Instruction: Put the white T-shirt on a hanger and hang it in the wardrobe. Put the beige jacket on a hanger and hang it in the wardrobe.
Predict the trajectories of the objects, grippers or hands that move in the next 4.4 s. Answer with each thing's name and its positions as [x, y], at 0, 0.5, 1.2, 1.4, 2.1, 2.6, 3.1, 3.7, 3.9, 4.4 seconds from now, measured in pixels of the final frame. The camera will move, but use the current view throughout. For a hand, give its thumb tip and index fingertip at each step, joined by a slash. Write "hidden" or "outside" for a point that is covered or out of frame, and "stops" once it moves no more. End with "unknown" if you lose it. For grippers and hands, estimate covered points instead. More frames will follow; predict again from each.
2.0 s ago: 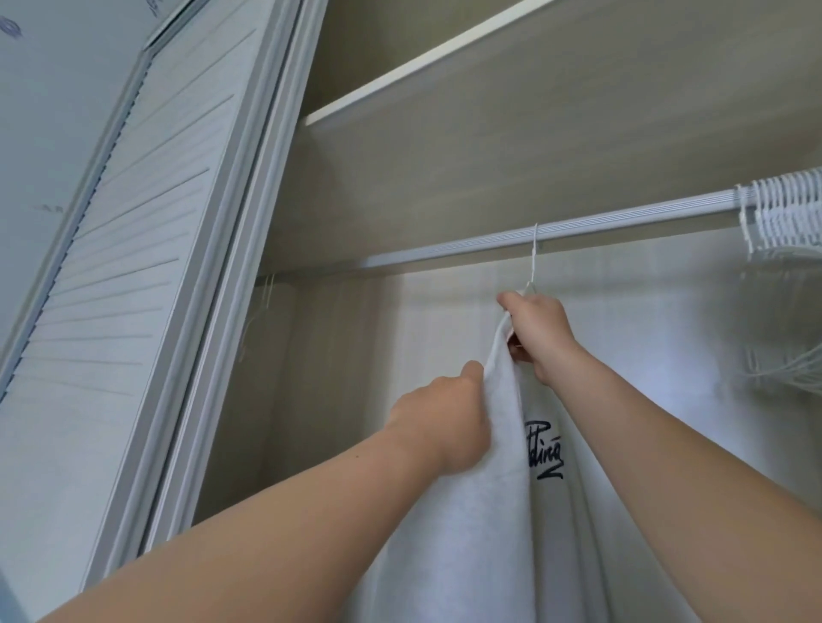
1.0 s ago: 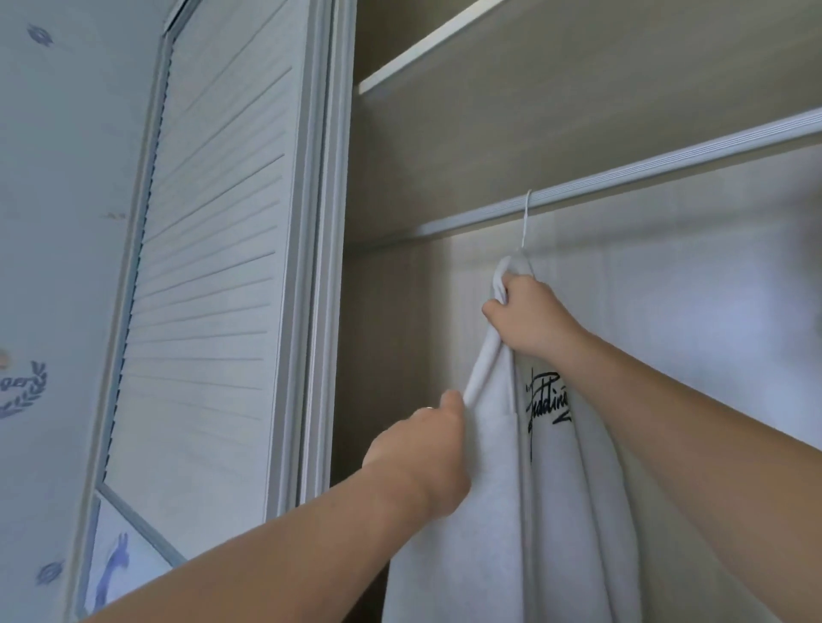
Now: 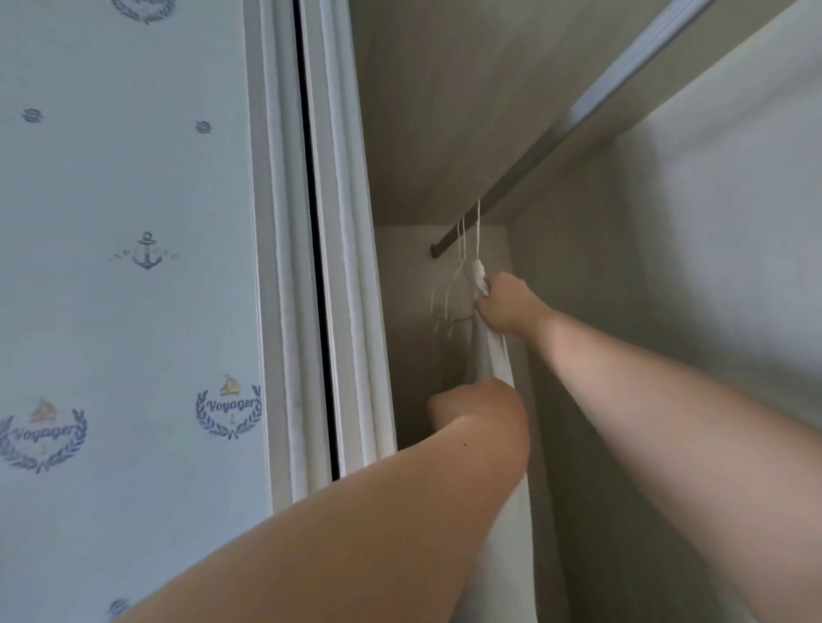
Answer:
white T-shirt with black lettering: [503, 507] [519, 449] [517, 528] [517, 528] hidden hidden hidden hidden hidden hidden
left hand: [483, 427]/[486, 406] [484, 446]/[472, 387] outside unknown
right hand: [483, 298]/[487, 303] [481, 320]/[490, 287] outside/[527, 622] unknown

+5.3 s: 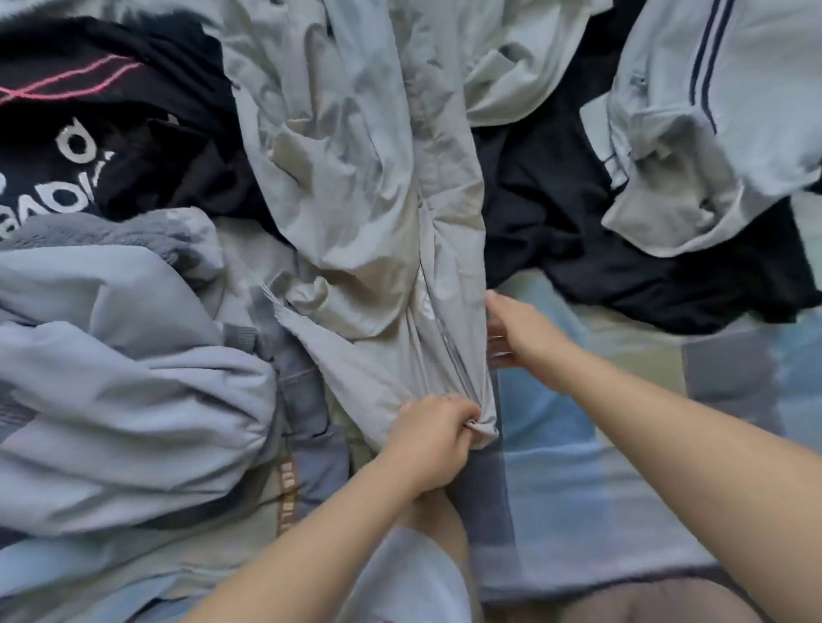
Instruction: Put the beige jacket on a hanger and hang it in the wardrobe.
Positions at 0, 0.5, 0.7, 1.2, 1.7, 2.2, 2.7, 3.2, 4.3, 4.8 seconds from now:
beige hooded jacket: [372, 244] [466, 306] [503, 352] [512, 386] [492, 387] [452, 396] [476, 390] [641, 472] hidden hidden
left hand: [466, 429]/[473, 430] [619, 556]/[617, 562] [647, 609]/[642, 608] [518, 310]/[538, 265] [395, 303]/[406, 310] [381, 367]/[353, 382] [419, 338]/[419, 314] [793, 429]/outside unknown
right hand: [477, 297]/[464, 312] [645, 428]/[640, 437] [684, 480]/[687, 490] [588, 343]/[609, 302] [483, 329]/[468, 296] [387, 315]/[400, 268] [453, 314]/[461, 313] outside unknown

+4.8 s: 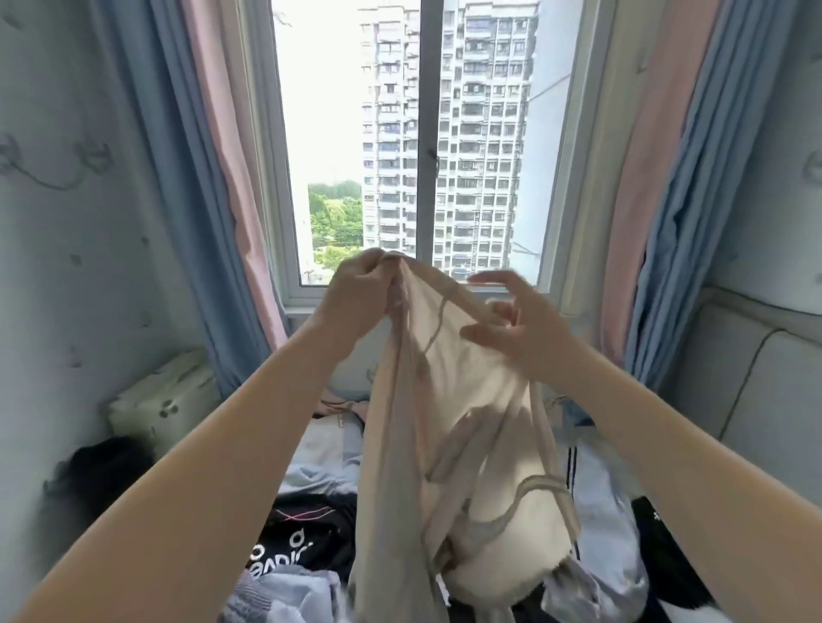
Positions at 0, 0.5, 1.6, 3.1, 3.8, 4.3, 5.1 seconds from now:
beige hooded jacket: [456, 456] [361, 516] outside outside outside outside outside
left hand: [392, 260]/[398, 279] [326, 317]/[334, 335] [383, 513]/[400, 532] [347, 543]/[339, 525] [403, 578]/[419, 584] [354, 557]/[363, 576] [387, 579]/[400, 586]
right hand: [459, 335]/[465, 293] [432, 484]/[438, 479] outside [459, 604]/outside [420, 579]/[448, 514] outside outside

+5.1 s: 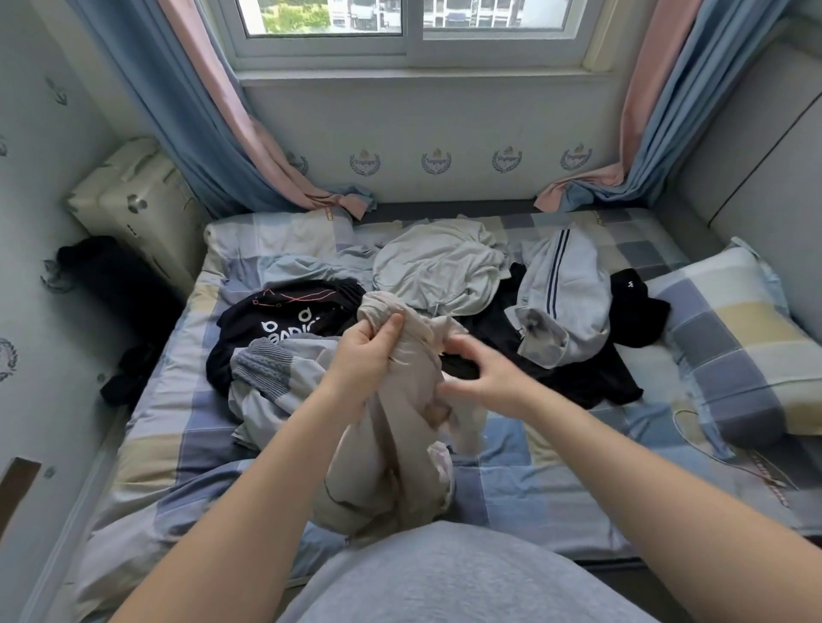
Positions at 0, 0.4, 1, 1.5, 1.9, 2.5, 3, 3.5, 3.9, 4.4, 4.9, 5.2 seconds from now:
beige hooded jacket: [398, 424] [392, 424] [430, 432] [407, 423] [409, 419] [456, 406] [412, 416] [412, 417] [427, 417] [427, 403] [428, 398] [437, 390]
left hand: [396, 317]/[409, 323] [356, 295]/[363, 309] [434, 366]/[425, 359] [395, 335]/[404, 336] [363, 313]/[373, 325] [446, 404]/[434, 404] [398, 355]/[410, 347] [348, 382]/[357, 385] [340, 336]/[353, 342] [363, 344]/[364, 336] [334, 340]/[349, 348] [349, 309]/[355, 333]
right hand: [437, 394]/[435, 354] [444, 427]/[444, 427] [460, 348]/[447, 345] [434, 373]/[438, 331] [461, 387]/[464, 401] [489, 296]/[473, 304] [447, 377]/[471, 309] [457, 341]/[471, 349] [485, 379]/[486, 372] [499, 330]/[478, 326] [521, 318]/[510, 324] [539, 287]/[534, 303]

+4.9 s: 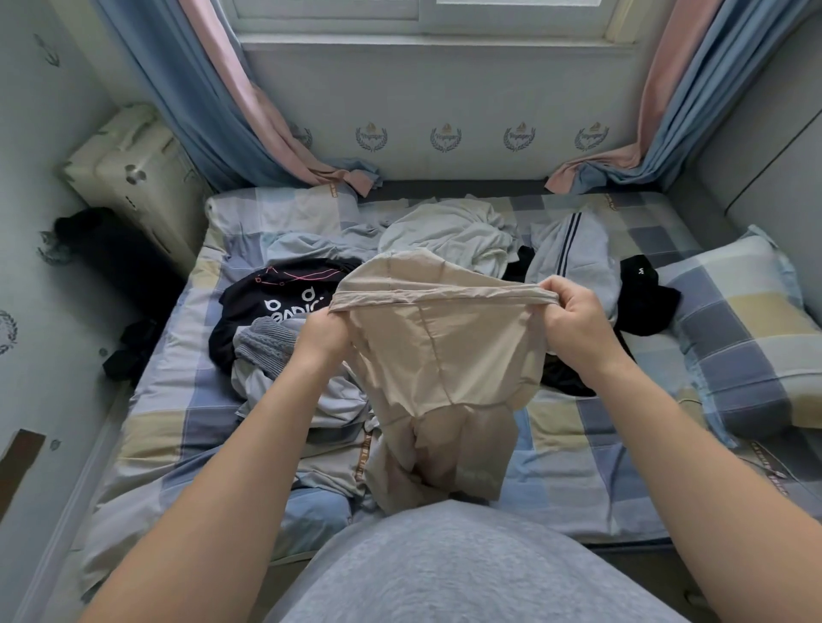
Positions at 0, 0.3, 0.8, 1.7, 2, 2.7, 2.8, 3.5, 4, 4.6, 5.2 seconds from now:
beige hooded jacket: [439, 385] [450, 377] [473, 262] [524, 149] [500, 153] [474, 174] [472, 192] [584, 22] [577, 101] [461, 328] [442, 396]
left hand: [343, 323]/[358, 332] [359, 291]/[364, 316] outside/[335, 59] outside outside outside outside outside [399, 17]/[418, 38] [433, 247]/[466, 247] [431, 323]/[426, 320]
right hand: [539, 305]/[528, 311] [560, 273]/[555, 290] outside/[638, 4] outside outside outside outside unknown

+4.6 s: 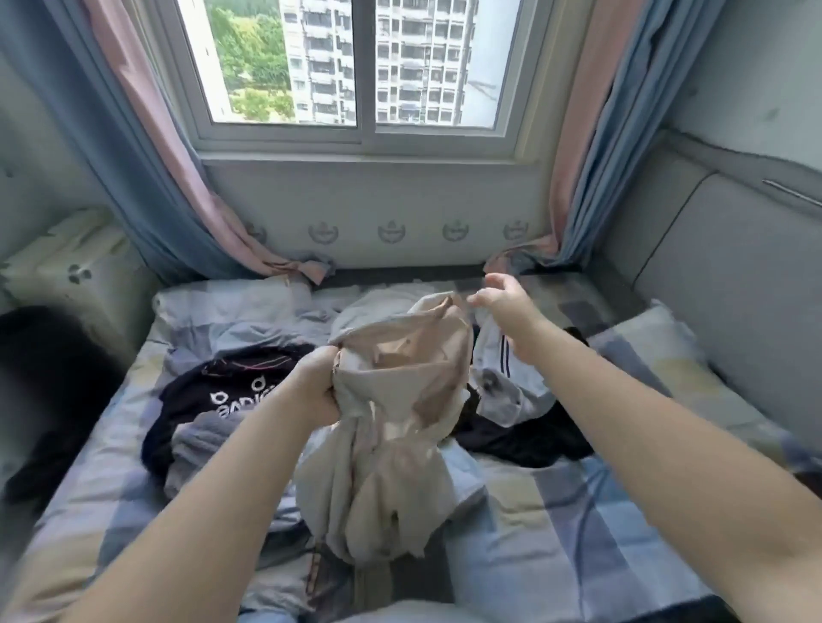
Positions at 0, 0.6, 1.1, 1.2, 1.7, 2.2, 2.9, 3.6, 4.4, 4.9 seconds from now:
beige hooded jacket: [392, 430] [377, 502] [394, 518] [400, 519] [408, 554] [437, 619] outside hidden hidden hidden
left hand: [364, 356]/[391, 356] [365, 427]/[358, 426] [400, 447]/[399, 449] [400, 451]/[405, 455] [413, 515]/[398, 542] outside outside unknown
right hand: [470, 301]/[485, 282] [413, 441]/[402, 500] [429, 516]/[439, 511] [452, 513]/[456, 512] [508, 585]/[493, 537] outside unknown

